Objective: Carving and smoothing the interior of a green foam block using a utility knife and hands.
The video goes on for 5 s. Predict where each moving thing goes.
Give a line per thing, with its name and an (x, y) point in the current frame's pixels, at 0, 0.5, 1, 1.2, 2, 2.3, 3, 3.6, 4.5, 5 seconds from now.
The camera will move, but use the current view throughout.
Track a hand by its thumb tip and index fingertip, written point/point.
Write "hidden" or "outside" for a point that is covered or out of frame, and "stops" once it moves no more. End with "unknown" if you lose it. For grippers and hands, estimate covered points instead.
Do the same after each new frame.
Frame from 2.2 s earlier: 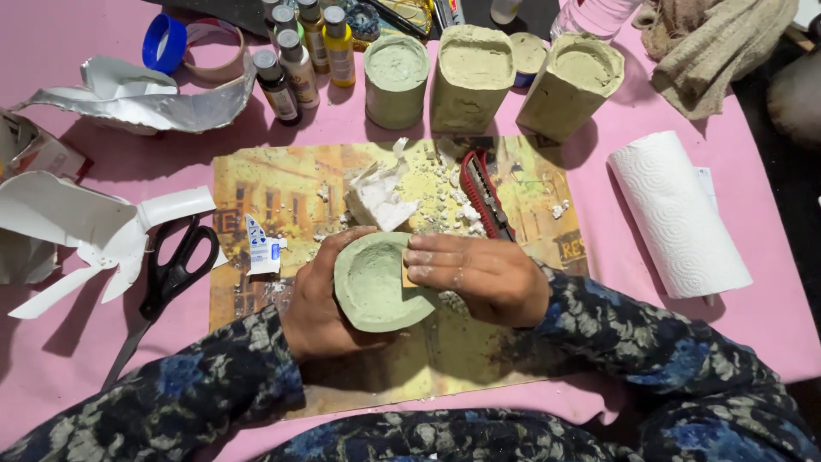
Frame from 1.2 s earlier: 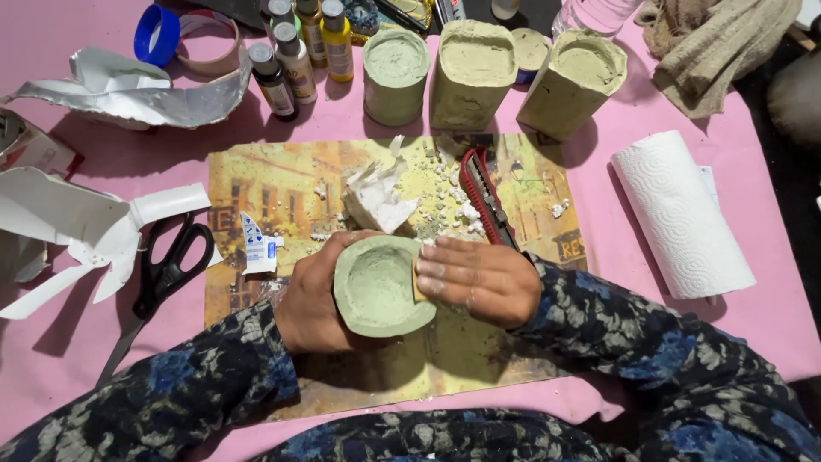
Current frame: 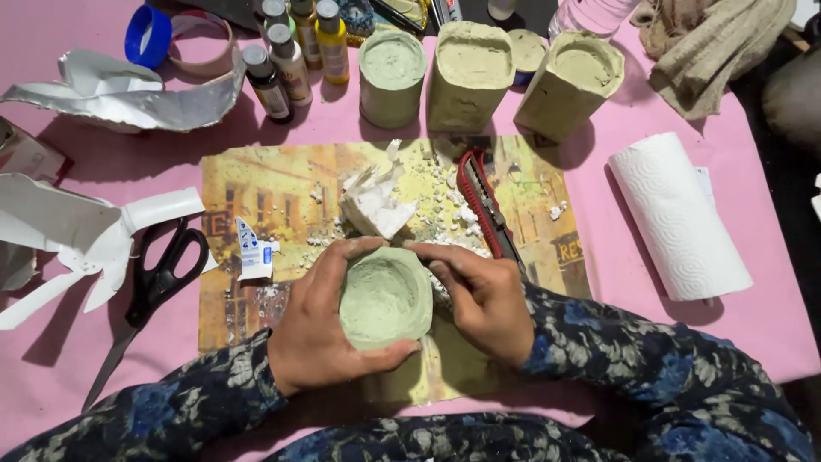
small piece of sandpaper: hidden (420, 251) (439, 230) (416, 247) hidden hidden hidden hidden hidden hidden
left hand: (408, 345)/(376, 241) (404, 345)/(376, 240) (398, 354)/(382, 243) (401, 352)/(382, 242) (401, 355)/(381, 242) (401, 352)/(381, 242) (400, 353)/(382, 244) (400, 352)/(382, 244) (420, 349)/(350, 236) (415, 347)/(375, 242)
right hand: (432, 265)/(411, 248) (432, 255)/(413, 240) (451, 230)/(438, 225) (434, 266)/(424, 253) (461, 319)/(410, 238) (462, 325)/(419, 239) (463, 319)/(414, 239) (471, 314)/(425, 260) (448, 292)/(408, 239) (449, 309)/(417, 235)

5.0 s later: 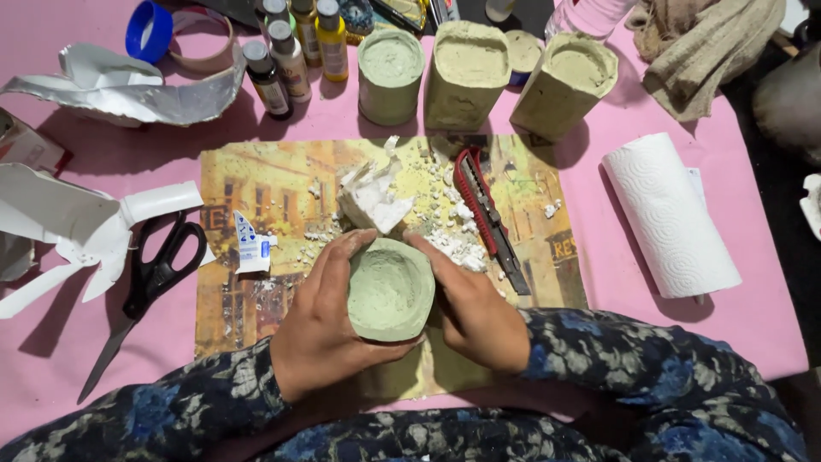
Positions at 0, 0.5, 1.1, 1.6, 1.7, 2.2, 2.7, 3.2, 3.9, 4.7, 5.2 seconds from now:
pale green block with hollowed top: (390, 290) (390, 289) (389, 290) (388, 287) (387, 293) (368, 263) (366, 271) (373, 273) stops
small piece of sandpaper: hidden hidden hidden hidden hidden (445, 217) (437, 235) (439, 311) (419, 321) (434, 301) (415, 328)
left hand: (413, 340)/(376, 234) (415, 337)/(373, 233) (414, 335)/(372, 230) (411, 337)/(374, 234) (410, 337)/(372, 233) (377, 321)/(331, 198) (392, 317)/(344, 219) (401, 324)/(345, 223) (407, 320)/(348, 225) stops
right hand: (447, 302)/(417, 228) (446, 310)/(426, 229) (437, 300)/(422, 224) (448, 287)/(435, 233) (464, 283)/(437, 216) (468, 203)/(427, 192) (468, 202)/(414, 209) (461, 291)/(448, 305) (426, 320)/(427, 311) (425, 320)/(433, 304) (411, 339)/(430, 329)

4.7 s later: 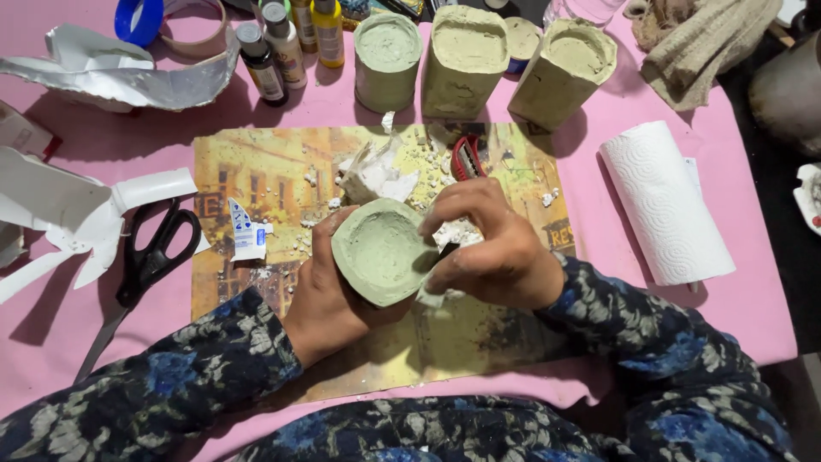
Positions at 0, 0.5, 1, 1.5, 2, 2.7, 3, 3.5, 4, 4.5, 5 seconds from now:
small piece of sandpaper: (436, 280) (417, 306) (422, 302) (438, 277) (421, 311) (440, 282) (438, 285) (416, 312) (436, 290) (422, 306) (420, 309)
right hand: (427, 299)/(436, 282) (413, 318)/(432, 308) (426, 304)/(440, 294) (434, 303)/(447, 288) (423, 313)/(440, 301) (437, 296)/(450, 279) (434, 305)/(464, 286) (419, 319)/(447, 296) (433, 300)/(450, 288) (419, 315)/(459, 290) (424, 312)/(438, 303)

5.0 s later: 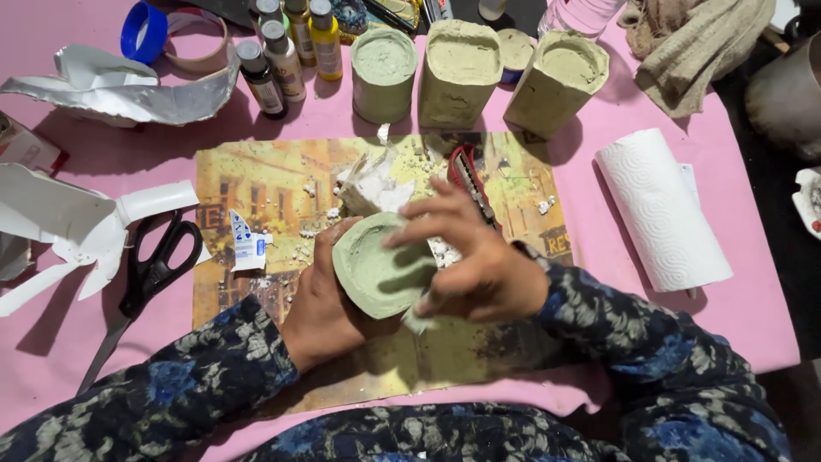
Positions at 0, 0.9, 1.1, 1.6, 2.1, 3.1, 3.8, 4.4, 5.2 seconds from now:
pale green block with hollowed top: (380, 266) (381, 264) (380, 262) (380, 264) (374, 260) (368, 250) (381, 251) (367, 251) (378, 251)
small piece of sandpaper: (418, 316) (424, 307) (441, 278) (433, 283) (455, 211) (433, 247) hidden hidden (401, 218)
left hand: (404, 312)/(352, 219) (404, 314)/(354, 220) (404, 312)/(355, 218) (406, 310)/(353, 218) (405, 305)/(346, 216) (394, 290)/(346, 207) (380, 297)/(358, 205) (400, 305)/(366, 206) (394, 295)/(365, 202)
right hand: (423, 319)/(436, 310) (425, 314)/(439, 302) (435, 289)/(439, 281) (426, 289)/(457, 275) (447, 239)/(465, 230) (442, 238)/(446, 218) (424, 264)/(419, 203) (410, 300)/(404, 229) (440, 233)/(418, 212)

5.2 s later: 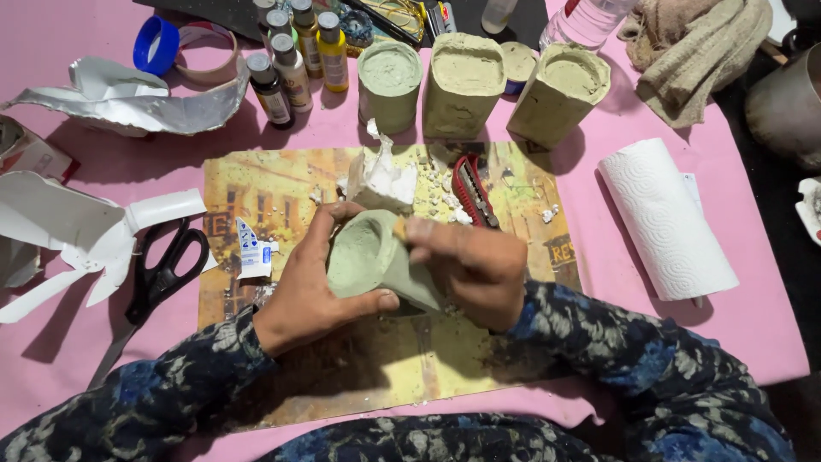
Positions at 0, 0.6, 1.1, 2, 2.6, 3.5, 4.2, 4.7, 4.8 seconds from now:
small piece of sandpaper: (402, 228) (398, 249) (401, 226) (391, 266) (383, 297) (381, 288) (438, 210) (440, 222) (443, 230)
right hand: (440, 243)/(418, 222) (431, 264)/(405, 244) (427, 286)/(397, 269) (435, 279)/(409, 256) (436, 300)/(395, 285) (430, 299)/(394, 287) (461, 193)/(442, 190) (460, 208)/(450, 210) (452, 216)/(454, 212)

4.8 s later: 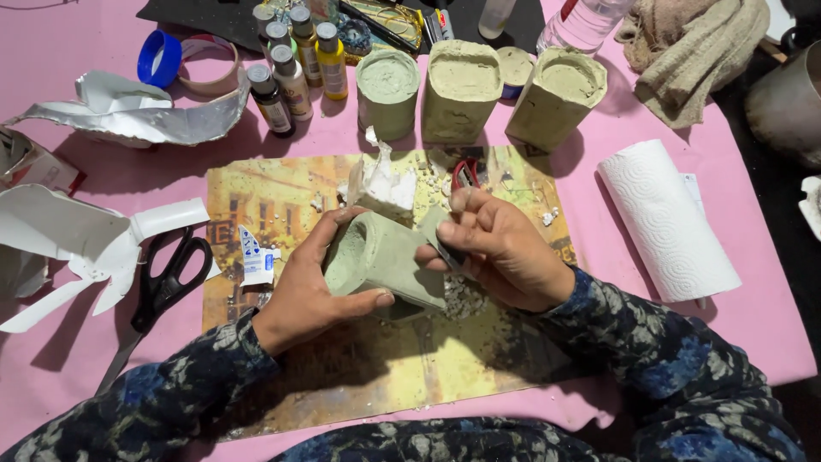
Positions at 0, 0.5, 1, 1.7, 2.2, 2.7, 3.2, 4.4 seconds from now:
pale green block with hollowed top: (382, 262) (385, 268) (373, 269) (369, 269) (367, 268) (375, 274) (369, 265) (371, 282)
small piece of sandpaper: (439, 232) (431, 221) (392, 252) (386, 285) hidden hidden hidden hidden
left hand: (387, 300)/(371, 216) (394, 309)/(377, 219) (397, 312)/(377, 218) (393, 320)/(380, 223) (392, 314)/(378, 220) (394, 317)/(378, 220) (387, 311)/(376, 217) (397, 327)/(382, 227)
right hand: (448, 218)/(450, 214) (442, 225)/(440, 197) (427, 269)/(407, 248) (421, 290)/(394, 279) (415, 288)/(397, 268) (425, 253)/(404, 234) (427, 279)/(403, 268) (416, 278)/(403, 263)

